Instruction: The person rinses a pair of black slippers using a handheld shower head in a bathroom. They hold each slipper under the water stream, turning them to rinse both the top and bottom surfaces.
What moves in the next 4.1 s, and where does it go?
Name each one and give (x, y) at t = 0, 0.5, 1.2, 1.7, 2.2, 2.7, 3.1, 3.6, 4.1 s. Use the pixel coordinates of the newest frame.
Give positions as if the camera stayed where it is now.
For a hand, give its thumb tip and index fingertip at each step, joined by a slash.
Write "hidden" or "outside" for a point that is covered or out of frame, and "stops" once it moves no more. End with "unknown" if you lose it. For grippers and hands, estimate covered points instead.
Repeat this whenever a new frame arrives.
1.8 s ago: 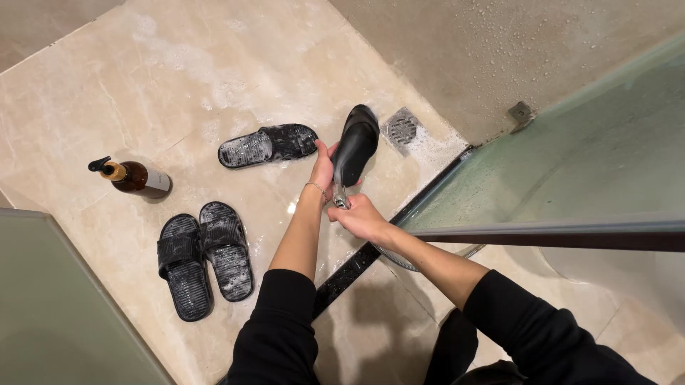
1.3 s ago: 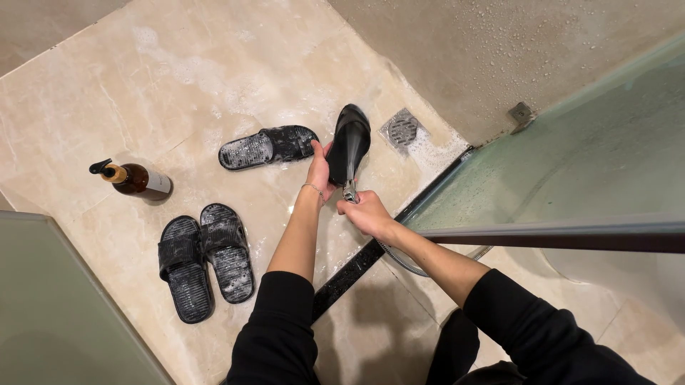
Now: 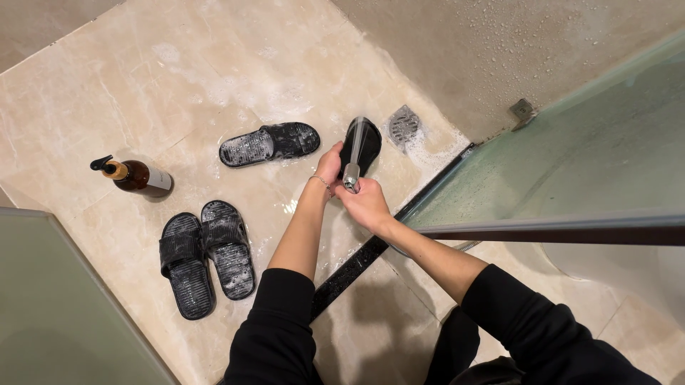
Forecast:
black slipper: (361, 147) (355, 146) (356, 146) (356, 146) (359, 147) (359, 146) (360, 149) (352, 142) (348, 130)
chrome handheld sprayer: (351, 180) (353, 182) (351, 179) (355, 182) (341, 195) (348, 181) (355, 175) (351, 186) (347, 190)
left hand: (354, 141)/(354, 149) (339, 140)/(350, 149) (342, 143)/(347, 149) (337, 145)/(342, 145) (345, 145)/(350, 149) (342, 144)/(346, 152) (342, 145)/(347, 154) (339, 137)/(340, 140) (347, 153)/(336, 132)
right hand: (337, 190)/(348, 199) (339, 192)/(348, 204) (336, 195)/(346, 202) (340, 197)/(353, 203) (325, 207)/(344, 212) (331, 196)/(346, 204) (340, 186)/(351, 197) (334, 202)/(348, 210) (333, 209)/(349, 213)

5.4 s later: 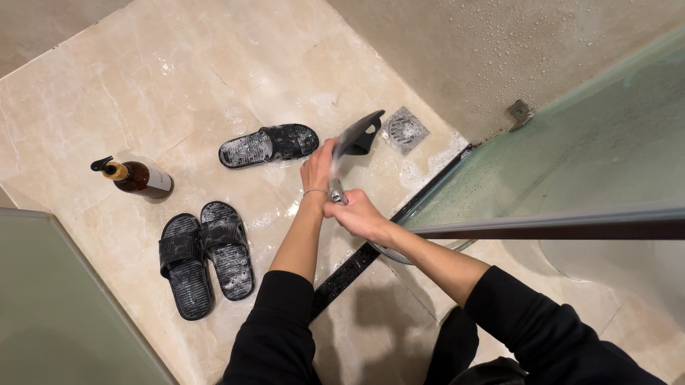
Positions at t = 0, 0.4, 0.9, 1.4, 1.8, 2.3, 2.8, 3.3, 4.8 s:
black slipper: (356, 135) (351, 141) (348, 145) (347, 158) (322, 146) (333, 220) (458, 302) (556, 222) (556, 183)
chrome handheld sprayer: (336, 194) (338, 197) (352, 257) (398, 268) (409, 284) (432, 263) (480, 245) outside (566, 247)
left hand: (332, 164)/(339, 145) (335, 149)/(326, 136) (313, 160)/(332, 145) (315, 158)/(315, 146) (327, 175)/(317, 157) (321, 206)/(313, 197) (384, 272)/(383, 280) (467, 235)/(463, 219) (469, 223)/(443, 212)
right hand: (320, 210)/(338, 217) (325, 211)/(342, 219) (344, 275)/(359, 281) (385, 289)/(404, 289) (399, 304)/(418, 308) (419, 279)/(434, 286) (464, 246)/(471, 261) (680, 220)/outside (537, 264)/(565, 279)

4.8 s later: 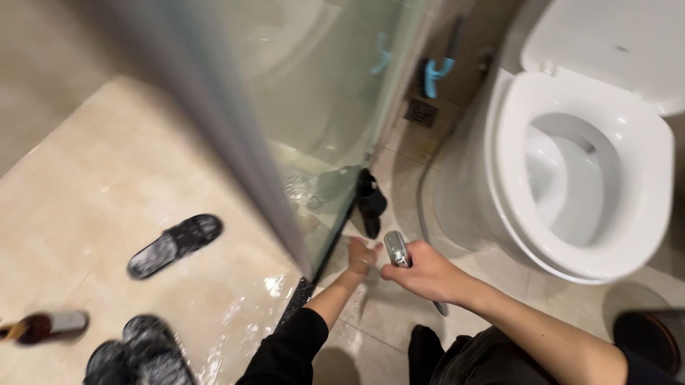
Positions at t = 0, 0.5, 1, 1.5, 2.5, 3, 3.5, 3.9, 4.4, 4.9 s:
black slipper: (175, 246) (175, 246) (166, 246) (156, 230) (206, 210) (210, 210) (218, 208) (220, 211) (220, 214) (227, 206)
chrome handheld sprayer: (397, 250) (320, 297) (326, 308) (295, 306) (245, 247) (243, 253) (249, 254) (247, 243) (247, 240) (246, 237)
left hand: (382, 242)/(361, 240) (282, 302)/(277, 307) (188, 267)/(159, 242) (194, 236)/(173, 246) (191, 203)/(232, 197) (200, 201)/(237, 207) (206, 198)/(241, 207) (213, 195)/(241, 209) (212, 199)/(229, 211) (226, 195)/(234, 201)
right hand: (381, 274)/(404, 277) (322, 321)/(335, 307) (320, 331)/(336, 320) (287, 329)/(306, 319) (243, 261)/(251, 272) (240, 266)/(254, 278) (245, 267)/(259, 278) (243, 256)/(257, 268) (245, 253)/(256, 265) (244, 250)/(255, 262)

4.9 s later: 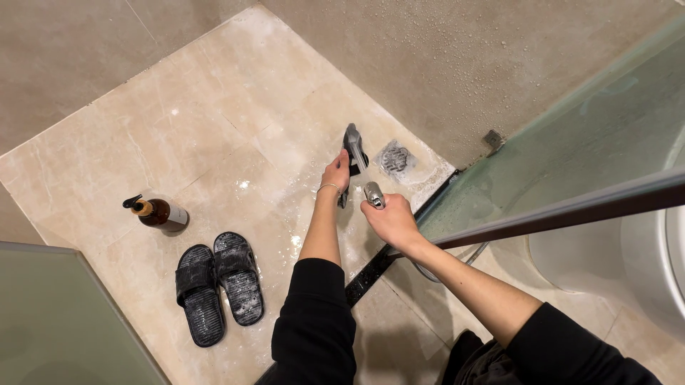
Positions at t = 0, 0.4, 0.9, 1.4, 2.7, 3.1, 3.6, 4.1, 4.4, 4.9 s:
black slipper: (352, 160) (347, 163) (344, 166) (338, 162) (352, 169) (352, 171) (351, 168) (353, 162) (351, 169) (350, 163)
chrome handheld sprayer: (374, 196) (378, 196) (372, 205) (366, 215) (369, 207) (361, 215) (369, 208) (364, 218) (377, 201) (373, 200)
left hand: (346, 150)/(342, 157) (349, 144)/(349, 159) (329, 151)/(350, 170) (318, 153)/(342, 165) (330, 160)/(350, 175) (331, 161)/(359, 180) (331, 158)/(350, 175) (342, 144)/(348, 169) (358, 147)/(354, 168) (350, 161)/(342, 163)
right hand: (367, 207)/(375, 222) (369, 208)/(375, 221) (362, 221)/(369, 233) (358, 224)/(368, 238) (361, 218)/(371, 232) (353, 226)/(365, 238) (360, 218)/(370, 234) (357, 229)/(367, 243) (370, 211)/(375, 227) (365, 212)/(372, 226)

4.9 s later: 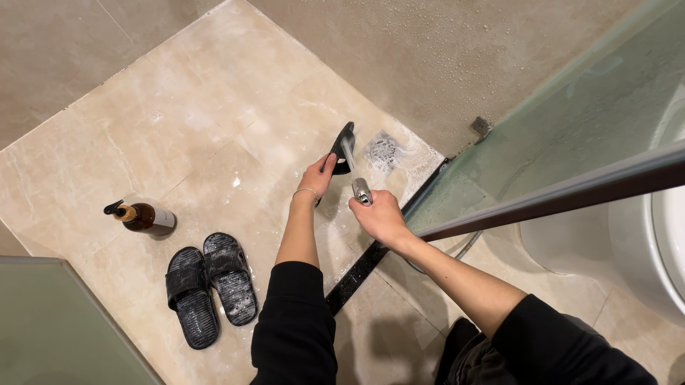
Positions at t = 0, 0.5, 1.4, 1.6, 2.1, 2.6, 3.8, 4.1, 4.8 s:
black slipper: (339, 156) (335, 163) (350, 168) (351, 170) (337, 167) (352, 170) (331, 171) (336, 179) (324, 182)
chrome handheld sprayer: (362, 192) (355, 205) (348, 210) (352, 206) (359, 208) (352, 212) (352, 221) (355, 216) (350, 224)
left hand: (338, 154)/(331, 157) (341, 178)/(322, 159) (358, 188)/(347, 164) (358, 190)/(347, 167) (362, 173)/(338, 178) (355, 173)/(337, 178) (330, 171)/(319, 182) (329, 173)/(328, 182) (327, 163)/(322, 178)
right hand: (355, 205)/(362, 219) (348, 217)/(359, 228) (339, 221)/(355, 234) (344, 216)/(356, 229) (352, 219)/(364, 232) (343, 220)/(356, 235) (345, 230)/(351, 241) (347, 227)/(354, 239) (342, 235)/(352, 245)

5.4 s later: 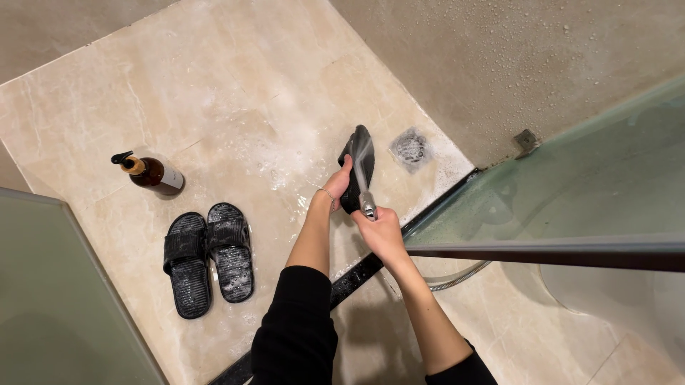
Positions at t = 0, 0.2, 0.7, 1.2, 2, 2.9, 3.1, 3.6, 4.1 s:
black slipper: (358, 168) (356, 165) (361, 139) (365, 124) (354, 117) (351, 132) (351, 124) (347, 128) (347, 129)
chrome handheld sprayer: (368, 206) (366, 204) (377, 186) (382, 172) (375, 184) (377, 179) (369, 185) (381, 175) (367, 179)
left hand: (354, 151)/(356, 173) (355, 145)/(356, 169) (347, 128)/(373, 145) (355, 114)/(375, 129) (368, 122)/(360, 131) (369, 159)/(329, 134) (368, 158)/(327, 132) (355, 167)/(321, 130) (346, 171)/(320, 128)
right hand: (356, 218)/(364, 231) (354, 216)/(362, 229) (362, 198)/(370, 211) (367, 182)/(374, 196) (360, 193)/(369, 207) (365, 189)/(372, 202) (357, 197)/(366, 209) (366, 187)/(376, 202) (354, 191)/(364, 203)

